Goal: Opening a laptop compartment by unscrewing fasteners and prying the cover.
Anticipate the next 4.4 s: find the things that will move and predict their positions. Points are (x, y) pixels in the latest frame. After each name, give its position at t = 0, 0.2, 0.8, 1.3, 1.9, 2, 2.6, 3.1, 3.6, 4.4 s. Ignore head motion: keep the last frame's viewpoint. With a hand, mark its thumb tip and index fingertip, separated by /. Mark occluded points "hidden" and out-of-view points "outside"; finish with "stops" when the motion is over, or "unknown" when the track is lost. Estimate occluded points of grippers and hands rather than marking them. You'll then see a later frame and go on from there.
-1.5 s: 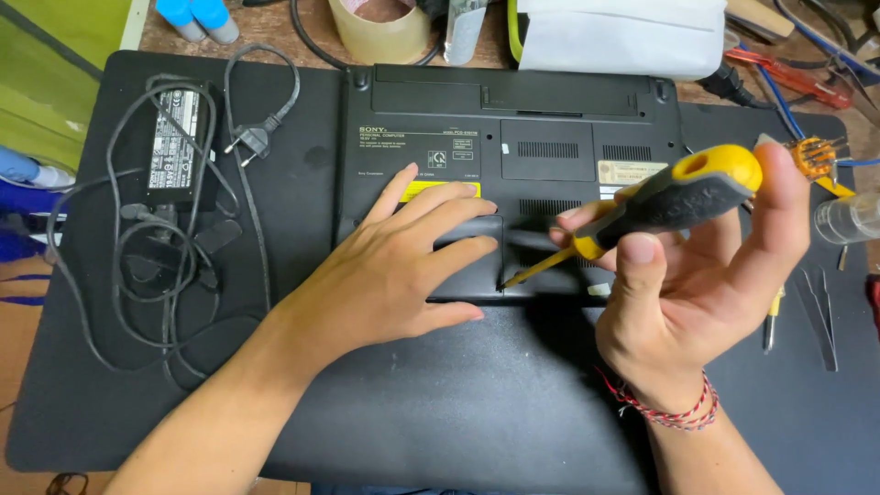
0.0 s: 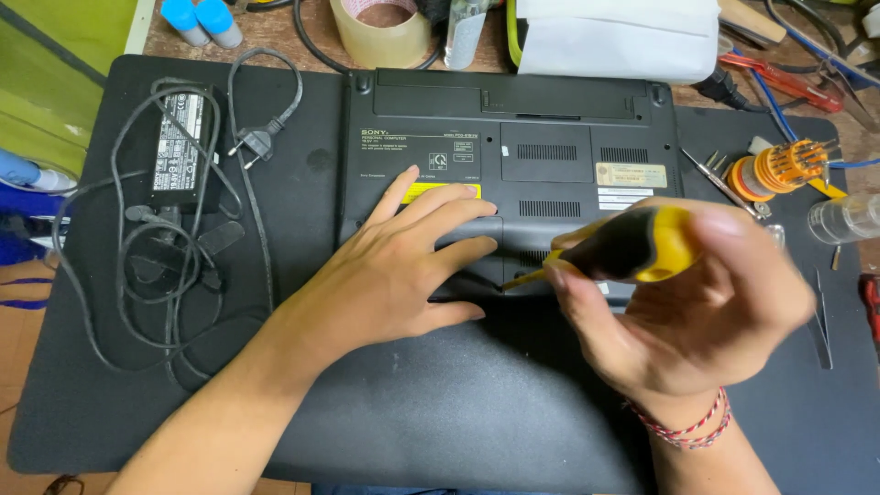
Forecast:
yellow and black screwdriver: (605, 253) (587, 263) (550, 223) (570, 226) (556, 222) (574, 237) (586, 234) (559, 255) (628, 210) (876, 263)
left hand: (479, 316)/(483, 255) (482, 320)/(484, 256) (480, 320)/(495, 247) (480, 320)/(488, 253) (480, 320)/(492, 249) (481, 318)/(488, 252) (479, 317)/(486, 254) (480, 320)/(484, 261) (480, 316)/(484, 255) (509, 311)/(509, 282)
right hand: (571, 269)/(713, 234) (553, 271)/(645, 229) (532, 222)/(568, 173) (600, 226)/(582, 171) (548, 243)/(592, 152) (593, 252)/(602, 174) (621, 258)/(643, 159) (509, 283)/(589, 216) (658, 226)/(752, 126) outside

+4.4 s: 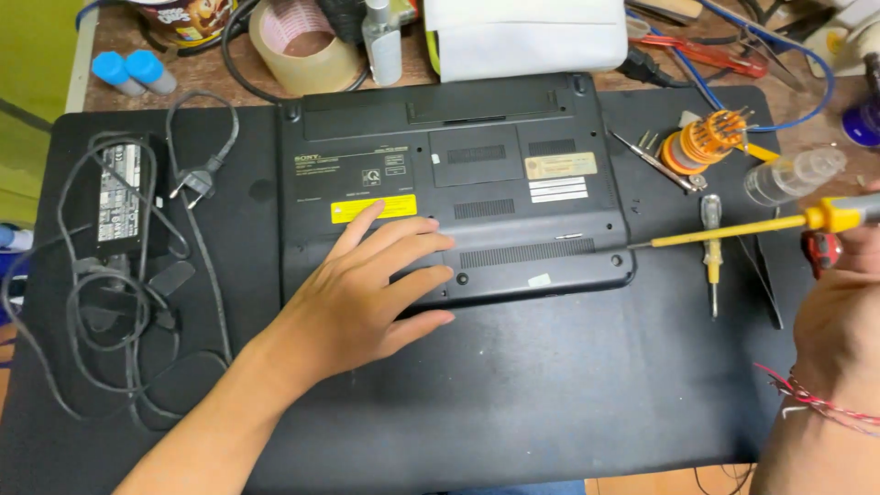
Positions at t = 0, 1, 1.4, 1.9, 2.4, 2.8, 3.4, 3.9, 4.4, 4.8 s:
yellow and black screwdriver: (818, 217) outside (867, 180) (854, 187) (808, 203) (759, 200) (735, 180) (715, 188) (664, 183) (651, 167)
black Sony laptop: (451, 197) (451, 197) (453, 199) (467, 198) (428, 197) (425, 190) (429, 178) stops
left hand: (448, 312)/(440, 284) (590, 217)/(592, 225) (666, 174)/(656, 162) (606, 307)/(644, 234) (558, 328)/(587, 256) (536, 326)/(562, 233) (538, 325)/(548, 217) stops
right hand: (863, 244)/(858, 218) outside outside outside outside (861, 189)/outside (794, 202)/(869, 127) (703, 228)/(817, 161) (658, 191)/(734, 144) (721, 172)/(688, 150)

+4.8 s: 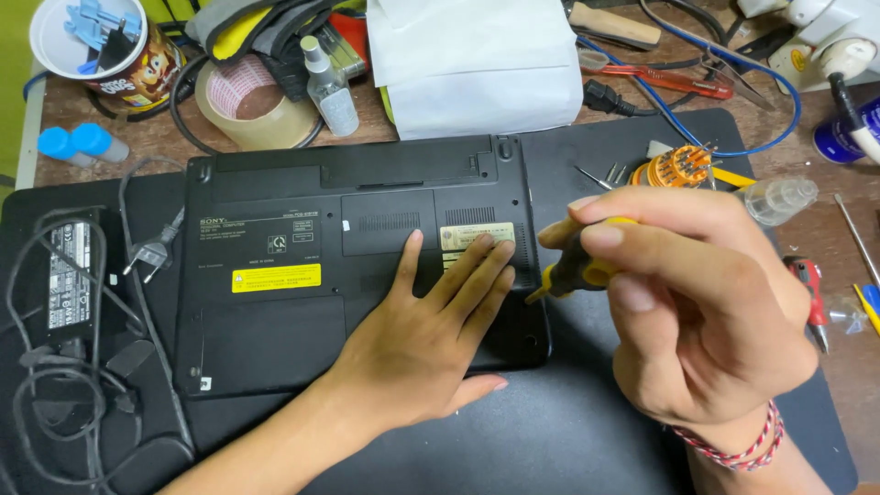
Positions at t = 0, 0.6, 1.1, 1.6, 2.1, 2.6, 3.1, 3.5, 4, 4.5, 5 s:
yellow and black screwdriver: (577, 261) (591, 267) (593, 267) (621, 273) (623, 247) (619, 237) (613, 232) (601, 246) (584, 245) (577, 253) (559, 254)
left hand: (504, 384)/(506, 276) (503, 383)/(506, 274) (505, 381)/(506, 275) (504, 381)/(507, 272) (505, 380)/(507, 269) (504, 380)/(507, 269) (507, 380)/(507, 269) (582, 333)/(589, 195) (580, 279)/(618, 222) (575, 279)/(635, 233) (596, 281)/(581, 270)
right hand: (646, 274)/(615, 240) (614, 287)/(635, 237) (625, 266)/(642, 239) (634, 292)/(673, 222) (667, 273)/(700, 213) (671, 252)/(706, 200) (651, 256)/(690, 194) (628, 279)/(657, 169) (616, 228)/(577, 219) (605, 238)/(575, 229) (583, 231)/(562, 227)

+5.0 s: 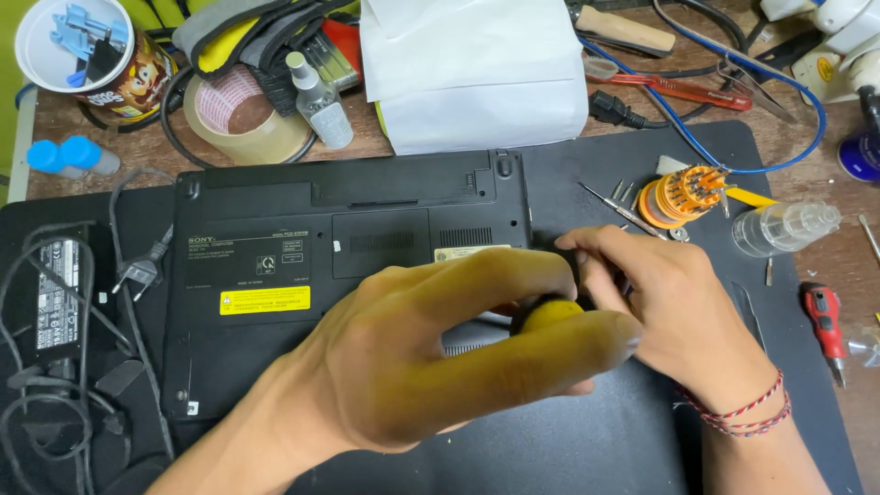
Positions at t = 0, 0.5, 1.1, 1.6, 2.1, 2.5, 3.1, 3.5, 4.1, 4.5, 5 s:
yellow and black screwdriver: (550, 316) (540, 319) (510, 297) (498, 271) (500, 266) (454, 190) (446, 186) (393, 165) (453, 207) (544, 279) (548, 297)
black Sony laptop: (351, 279) (351, 279) (351, 279) (351, 279) (351, 279) (351, 279) (351, 279) (351, 282) (348, 318) (351, 332) (350, 334)
left hand: (588, 356)/(575, 333) (568, 364)/(575, 334) (569, 345)/(569, 296) (531, 272)/(501, 203) (533, 270)/(506, 197) (482, 204)/(430, 133) (468, 200)/(418, 126) (429, 180)/(361, 83) (490, 232)/(449, 124) (564, 320)/(565, 228) (578, 339)/(576, 237)
right hand: (585, 260)/(563, 254) (586, 258)/(567, 251) (571, 302)/(548, 313) (612, 273)/(614, 261) (657, 251)/(647, 242) (546, 264)/(549, 210) (532, 258)/(529, 186) (498, 224)/(506, 145) (528, 218)/(533, 225) (548, 239)/(576, 251) (546, 245)/(576, 251)

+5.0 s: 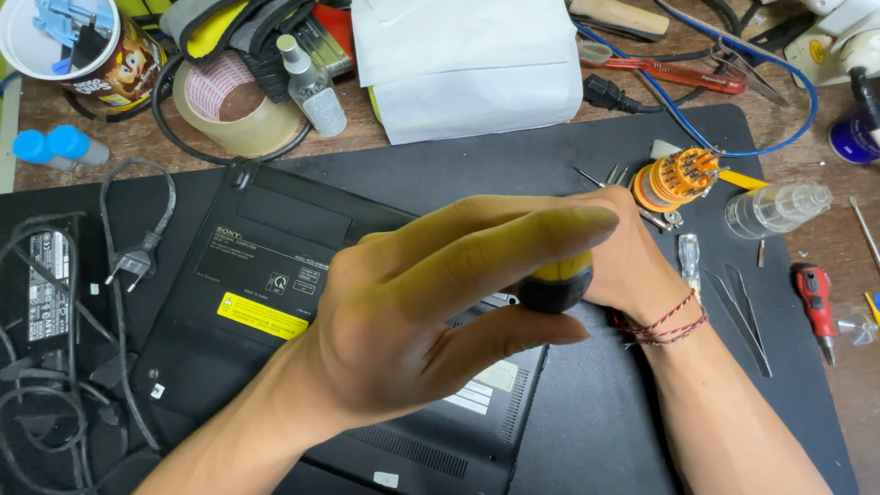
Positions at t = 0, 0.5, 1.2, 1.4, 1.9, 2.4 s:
yellow and black screwdriver: (553, 283) (554, 290) (600, 339) (598, 332) (580, 314) (544, 278)
black Sony laptop: (349, 327) (348, 328) (358, 340) (360, 339) (346, 324) (328, 307)
left hand: (582, 325)/(581, 222) (581, 329)/(585, 236) (629, 372)/(668, 360) (622, 360)/(659, 346) (589, 319)/(601, 271) (554, 282)/(567, 233)
right hand: (545, 235)/(575, 241) (546, 258)/(580, 258) (544, 273)/(557, 278) (572, 299)/(536, 246) (558, 266)/(535, 242) (540, 233)/(532, 209)

